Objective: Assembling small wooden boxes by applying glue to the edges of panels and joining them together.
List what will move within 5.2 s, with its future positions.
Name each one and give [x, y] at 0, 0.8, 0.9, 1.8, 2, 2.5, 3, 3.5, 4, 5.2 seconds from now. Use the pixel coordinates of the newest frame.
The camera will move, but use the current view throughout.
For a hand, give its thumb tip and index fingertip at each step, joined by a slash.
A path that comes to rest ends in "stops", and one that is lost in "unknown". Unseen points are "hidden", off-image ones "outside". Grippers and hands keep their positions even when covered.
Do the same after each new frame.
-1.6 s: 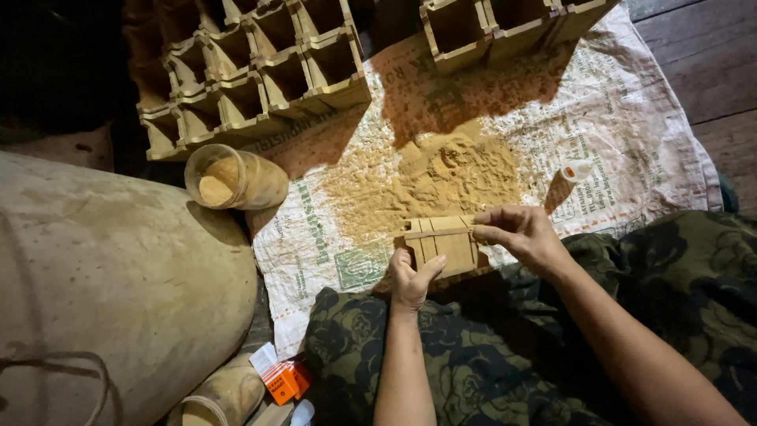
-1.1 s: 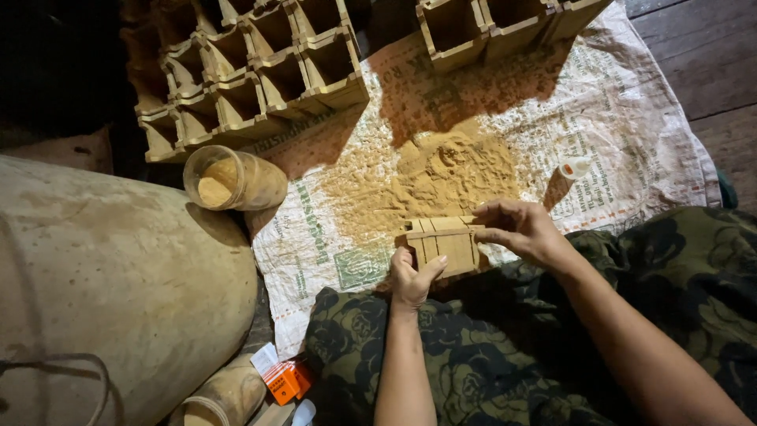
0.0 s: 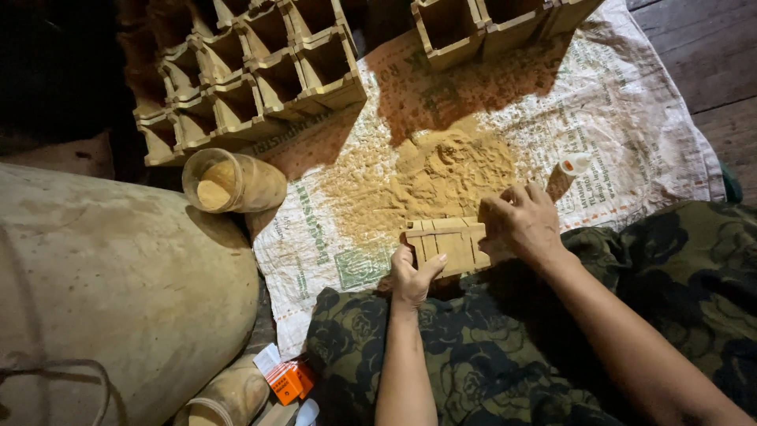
left hand: [431, 259]/[424, 252] [440, 258]/[430, 254] [435, 258]/[427, 252] [436, 258]/[429, 253] [429, 258]/[424, 255] [434, 261]/[427, 252] [436, 262]/[426, 249] [454, 257]/[438, 249] [441, 262]/[430, 249] [442, 262]/[431, 253]
right hand: [482, 222]/[486, 205] [470, 220]/[470, 212] [463, 242]/[466, 212] [458, 234]/[466, 232] [457, 234]/[458, 227] [450, 240]/[452, 218] [468, 195]/[477, 188] [449, 215]/[452, 210] [460, 173]/[459, 175] [466, 177]/[462, 164]

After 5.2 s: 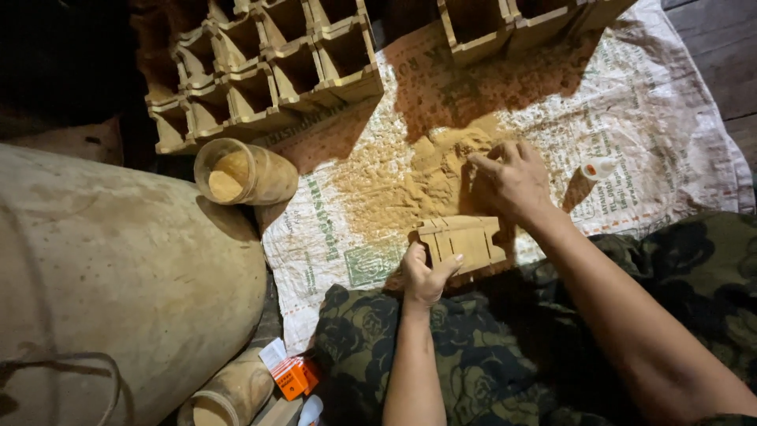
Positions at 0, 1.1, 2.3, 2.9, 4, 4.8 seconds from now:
small slotted wooden box: [461, 244] [456, 244] [453, 243] [449, 248] [444, 247] [448, 240]
right hand: [481, 176]/[478, 162] [446, 224]/[452, 215] [444, 230]/[448, 227] [435, 228]/[435, 207] [429, 232]/[430, 227] [443, 217]/[449, 198]

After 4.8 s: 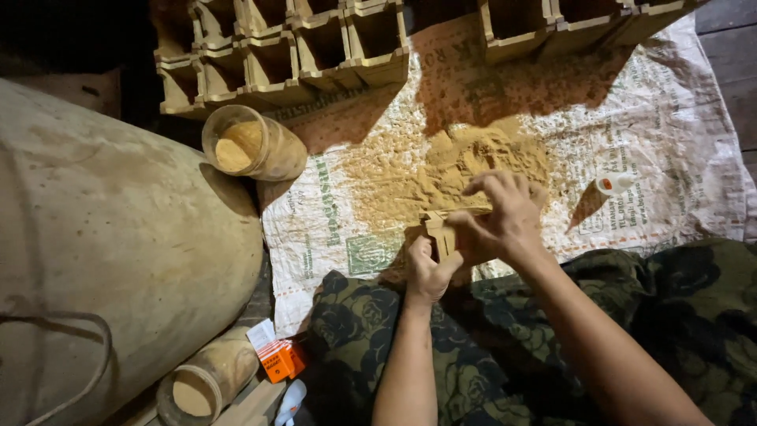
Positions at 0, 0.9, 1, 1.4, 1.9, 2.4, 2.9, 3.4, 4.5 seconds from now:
left hand: [458, 261]/[458, 243] [459, 250]/[441, 255] [460, 247]/[438, 259] [458, 253]/[448, 240] [457, 256]/[447, 243] [463, 249]/[453, 240] [461, 258]/[455, 251] [458, 253]/[448, 247] [467, 252]/[459, 248]
right hand: [460, 215]/[470, 196] [525, 182]/[526, 178] [523, 190]/[522, 183] [491, 205]/[494, 189] [501, 213]/[504, 196] [475, 222]/[480, 218] [460, 213]/[468, 208] [506, 190]/[505, 179] [462, 187]/[466, 183]

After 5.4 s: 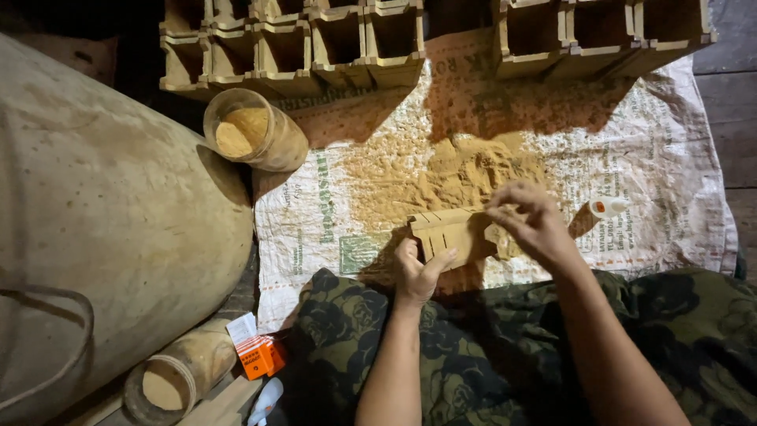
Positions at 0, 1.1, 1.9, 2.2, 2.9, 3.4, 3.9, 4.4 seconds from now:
left hand: [457, 251]/[427, 263] [438, 254]/[425, 246] [446, 267]/[441, 255] [444, 265]/[433, 257] [460, 263]/[452, 253] [451, 255]/[426, 253] [461, 257]/[446, 251] [448, 252]/[431, 260]
right hand: [484, 220]/[489, 214] [502, 209]/[500, 202] [456, 224]/[456, 220] [456, 211]/[452, 213] [477, 198]/[477, 190] [506, 207]/[517, 206] [490, 235]/[502, 213] [488, 232]/[498, 210]

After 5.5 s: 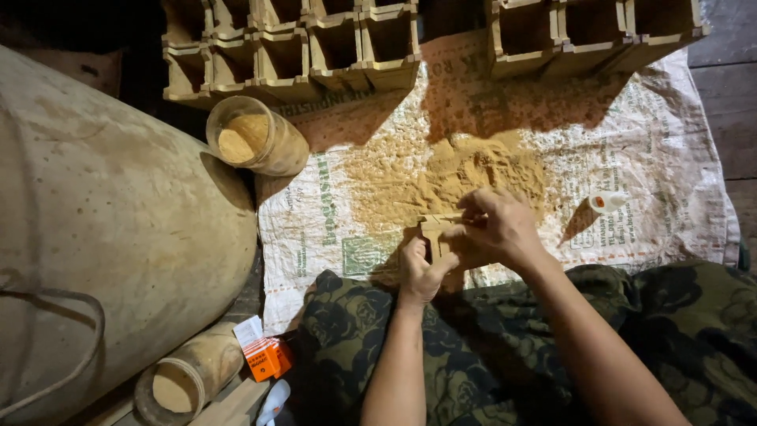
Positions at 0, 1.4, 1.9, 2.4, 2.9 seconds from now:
small slotted wooden box: [457, 241] [449, 244] [448, 242] [445, 232] [448, 237]
left hand: [458, 256]/[449, 247] [439, 266]/[442, 250] [455, 260]/[446, 234] [453, 251]/[438, 246] [435, 235]/[427, 230]
right hand: [468, 227]/[464, 207] [443, 222]/[449, 217] [439, 228]/[439, 205] [573, 225]/[584, 238] [598, 204]/[612, 215]

